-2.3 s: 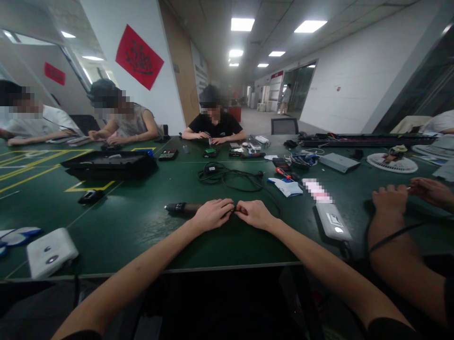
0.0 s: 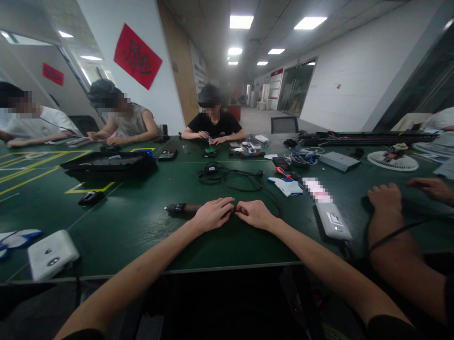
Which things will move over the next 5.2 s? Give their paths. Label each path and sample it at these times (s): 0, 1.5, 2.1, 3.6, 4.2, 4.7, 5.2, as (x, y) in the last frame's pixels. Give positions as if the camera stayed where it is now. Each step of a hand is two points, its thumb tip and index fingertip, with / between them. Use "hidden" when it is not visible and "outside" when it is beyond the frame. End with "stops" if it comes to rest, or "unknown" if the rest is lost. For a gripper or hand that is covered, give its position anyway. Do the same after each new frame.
corded electric screwdriver: (192, 209) (192, 208) (192, 208) (192, 208) (185, 206) (134, 205) (110, 212)
left hand: (230, 214)/(233, 209) (231, 213)/(234, 209) (231, 214)/(234, 209) (232, 213)/(234, 209) (224, 205)/(224, 205) (175, 187)/(173, 186) (152, 185)/(146, 186)
right hand: (238, 213)/(239, 210) (238, 213)/(239, 211) (239, 213)/(239, 211) (238, 213)/(239, 211) (236, 216)/(233, 209) (349, 216)/(343, 224) (357, 194)/(362, 207)

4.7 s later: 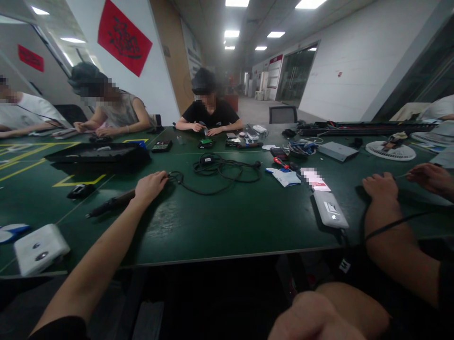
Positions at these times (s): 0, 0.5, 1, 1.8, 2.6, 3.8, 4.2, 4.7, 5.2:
corded electric screwdriver: (126, 197) (101, 205) (103, 202) (189, 194) (190, 195) (188, 200) stops
left hand: (169, 178)/(167, 178) (145, 177)/(138, 178) (149, 179)/(139, 177) (224, 200)/(221, 194) (227, 206)/(224, 200) (228, 207)/(228, 202) stops
right hand: (348, 205)/(340, 213) (356, 183)/(360, 196) (348, 194)/(343, 205) (232, 210)/(234, 202) (234, 208)/(229, 207) (237, 206)/(237, 204) stops

